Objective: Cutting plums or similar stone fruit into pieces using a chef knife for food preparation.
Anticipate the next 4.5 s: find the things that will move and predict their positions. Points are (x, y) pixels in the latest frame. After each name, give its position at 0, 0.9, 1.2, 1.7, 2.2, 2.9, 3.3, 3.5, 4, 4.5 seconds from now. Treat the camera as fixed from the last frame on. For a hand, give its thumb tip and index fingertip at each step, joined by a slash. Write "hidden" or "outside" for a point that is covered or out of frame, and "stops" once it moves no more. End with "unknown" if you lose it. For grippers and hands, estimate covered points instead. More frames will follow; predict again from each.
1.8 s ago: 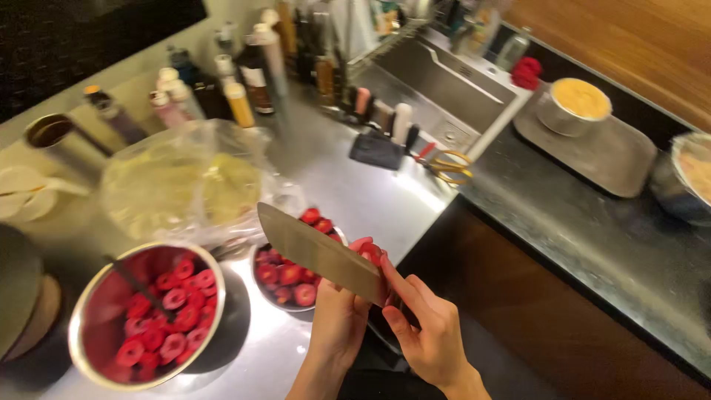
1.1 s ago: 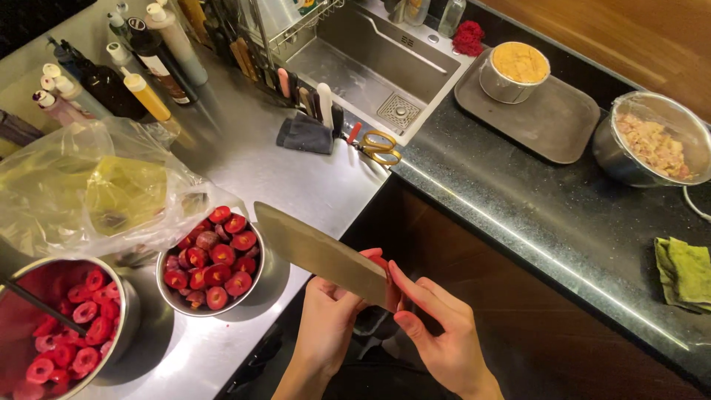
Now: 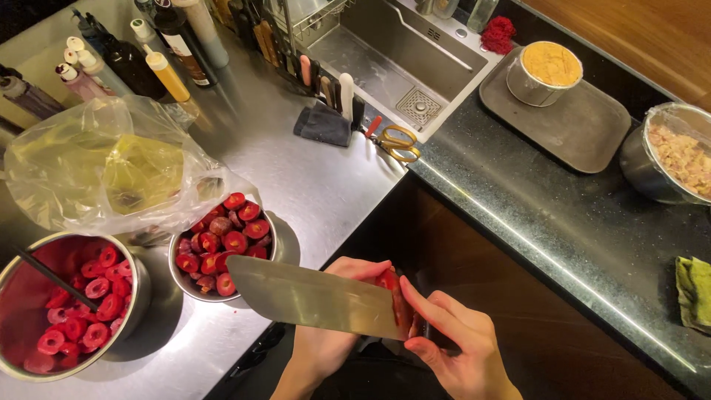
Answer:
chef knife: (342, 303) (338, 293) (341, 306) (346, 314) (333, 325) (338, 333) (329, 336) (328, 345) (332, 370) (332, 338)
red plum half: (388, 283) (388, 279) (387, 288) (389, 303) (383, 302) (385, 310) (384, 307) (380, 311) (382, 325) (386, 306)
left hand: (381, 307)/(384, 267) (391, 328)/(385, 257) (387, 319)/(386, 269) (376, 340)/(386, 285) (377, 323)/(378, 286) (371, 367)/(383, 291) (359, 302)/(377, 276) (367, 318)/(386, 293) (369, 351)/(382, 311) (371, 306)/(384, 266)
right hand: (402, 346)/(408, 283) (403, 338)/(406, 280) (402, 352)/(407, 280) (422, 370)/(408, 302) (400, 367)/(403, 307) (408, 372)/(405, 304) (400, 369)/(402, 310) (400, 378)/(403, 306) outside/(404, 318) (404, 368)/(404, 313)

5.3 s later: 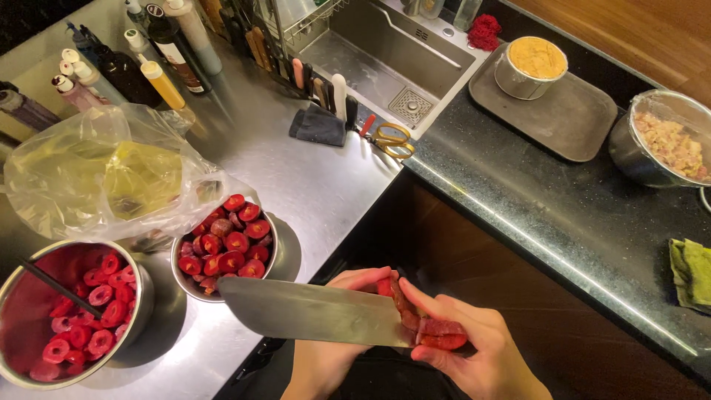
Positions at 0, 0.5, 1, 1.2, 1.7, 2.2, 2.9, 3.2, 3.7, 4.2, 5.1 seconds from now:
chef knife: (342, 317) (341, 310) (337, 317) (341, 311) (342, 307) (337, 311) (341, 312) (344, 313) (345, 302) (411, 250) (376, 247)
red plum half: (387, 289) (390, 289) (384, 292) (388, 292) (392, 285) (385, 288) (393, 289) (391, 287) (392, 288) (373, 292) (173, 348)
left hand: (389, 328)/(385, 273) (384, 330)/(383, 271) (378, 310)/(384, 274) (386, 324)/(381, 273) (384, 307)/(377, 257) (384, 330)/(376, 272) (372, 307)/(378, 263) (374, 295)/(387, 268) (391, 321)/(380, 266) (374, 307)/(362, 273) (164, 362)/(165, 339)
right hand: (409, 360)/(411, 283) (410, 353)/(406, 290) (404, 352)/(402, 293) (410, 355)/(406, 291) (407, 346)/(406, 291) (401, 351)/(405, 287) (408, 349)/(406, 290) (405, 350)/(411, 279) (404, 352)/(412, 282) (431, 293)/(416, 264) (396, 256)/(408, 242)

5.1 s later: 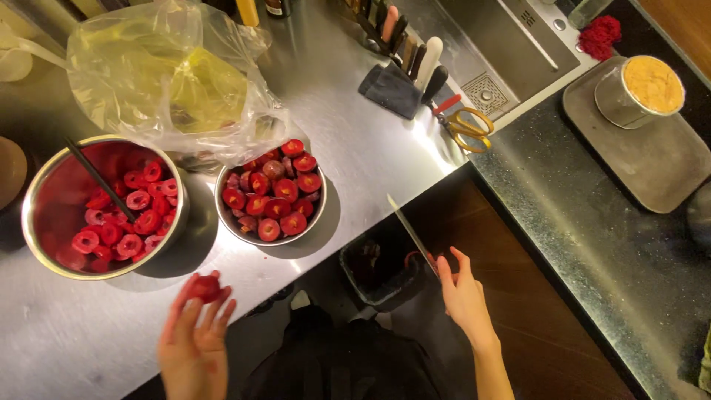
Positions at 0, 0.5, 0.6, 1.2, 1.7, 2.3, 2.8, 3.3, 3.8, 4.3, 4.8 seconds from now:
chef knife: (420, 244) (419, 237) (424, 236) (433, 253) (438, 237) (440, 232) (452, 237) (435, 223) (430, 201) (464, 240) (470, 242)
red plum half: (204, 289) (109, 275) (109, 272) (111, 263) (100, 219) hidden hidden hidden hidden hidden hidden
red plum: hidden hidden hidden hidden hidden hidden hidden (202, 92) (386, 222) (461, 268) (460, 271)
left hand: (194, 302)/(197, 278) (94, 287)/(98, 265) (93, 286)/(97, 264) (95, 271)/(97, 251) (113, 221)/(90, 210) (214, 174)/(211, 158) (242, 122)/(236, 118) (213, 105)/(208, 95) (390, 252)/(379, 195) (463, 284)/(451, 247) (462, 290)/(448, 256)
right hand: (441, 261)/(453, 248) (429, 276)/(428, 261) (428, 279)/(432, 256) (431, 279)/(451, 263) (428, 268)/(430, 268) (430, 265)/(426, 252) (436, 270)/(433, 256) (431, 262)/(419, 246) (439, 292)/(411, 245) (491, 337)/(482, 276) (499, 339)/(477, 279)

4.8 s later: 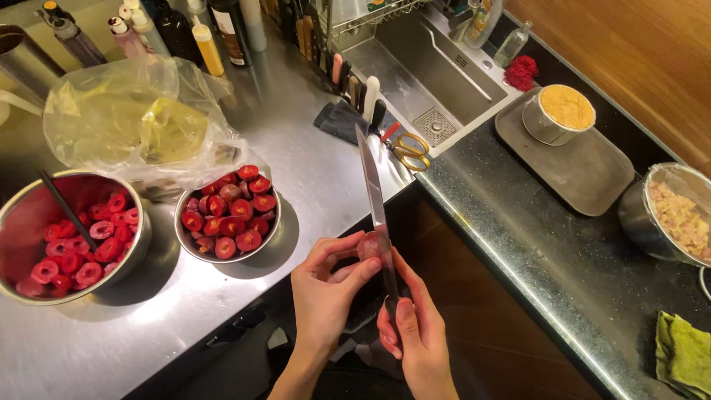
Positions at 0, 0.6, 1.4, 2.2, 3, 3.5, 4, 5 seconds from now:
chef knife: (380, 222) (374, 219) (371, 213) (380, 226) (398, 229) (312, 231) (232, 157) (299, 235)
red plum: (373, 248) (373, 253) (366, 251) (367, 253) (381, 269) (283, 256) (201, 245) (349, 247)
left hand: (375, 264)/(364, 237) (368, 274)/(356, 240) (365, 276)/(352, 246) (371, 278)/(351, 235) (370, 271)/(373, 255) (322, 260)/(337, 276) (168, 240)/(215, 240) (337, 255)/(347, 235)
right hand: (404, 301)/(393, 257) (394, 293)/(394, 257) (390, 282)/(384, 248) (399, 303)/(398, 251) (391, 262)/(391, 253) (330, 264)/(346, 265) (253, 178)/(275, 183) (334, 289)/(357, 248)

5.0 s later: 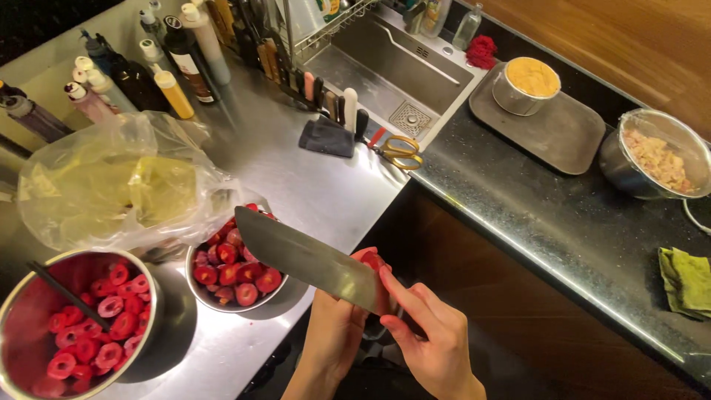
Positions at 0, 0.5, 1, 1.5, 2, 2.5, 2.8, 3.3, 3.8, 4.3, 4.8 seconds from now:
chef knife: (328, 270) (365, 286) (374, 297) (373, 307) (372, 307) (372, 316) (371, 320) (374, 294) (372, 325) (372, 330) (371, 338)
red plum: (373, 266) (400, 279) (415, 294) (416, 284) (416, 292) (417, 292) (417, 294) (431, 298) (420, 294) (423, 303) (421, 301)
left hand: (365, 277)/(367, 254) (396, 288)/(399, 263) (410, 306)/(416, 278) (420, 315)/(406, 270) (405, 335)/(408, 280) (416, 321)/(413, 276) (417, 345)/(414, 279) (421, 336)/(422, 285) (426, 344)/(418, 276) (416, 352)/(414, 288) (414, 326)/(419, 286)
right hand: (376, 315)/(388, 269) (431, 331)/(424, 282) (453, 338)/(433, 290) (442, 343)/(440, 281) (456, 356)/(436, 291) (442, 359)/(443, 286) (449, 362)/(435, 296) (457, 346)/(436, 292) (441, 361)/(440, 295) (455, 370)/(442, 305) (443, 374)/(440, 297)

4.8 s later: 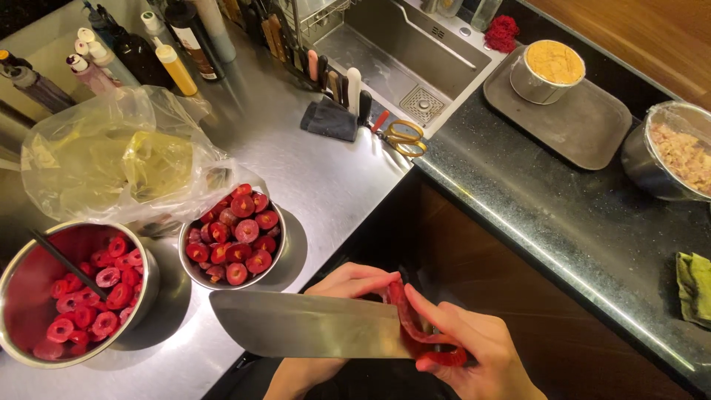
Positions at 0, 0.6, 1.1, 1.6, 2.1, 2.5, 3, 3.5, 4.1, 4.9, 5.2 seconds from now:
chef knife: (339, 328) (350, 312) (340, 318) (339, 304) (335, 315) (339, 302) (348, 297) (341, 328) (338, 327) (344, 290) (412, 232)
red plum: (394, 294) (398, 293) (392, 288) (391, 290) (392, 290) (391, 285) (397, 291) (395, 295) (394, 296) (398, 292) (366, 292)
left hand: (384, 319)/(394, 279) (392, 333)/(384, 279) (385, 313)/(388, 272) (380, 336)/(382, 274) (381, 307)/(389, 268) (388, 324)/(387, 267) (386, 332)/(388, 276) (379, 307)/(393, 275) (398, 343)/(382, 286) (392, 328)/(383, 285) (367, 311)/(364, 274)
right hand: (410, 370)/(414, 291) (427, 365)/(420, 294) (409, 364)/(418, 284) (411, 357)/(416, 289) (412, 354)/(409, 292) (406, 350)/(411, 288) (421, 350)/(417, 289) (415, 369)/(417, 292) (410, 372)/(416, 297) (416, 349)/(421, 292) (438, 294)/(427, 258)

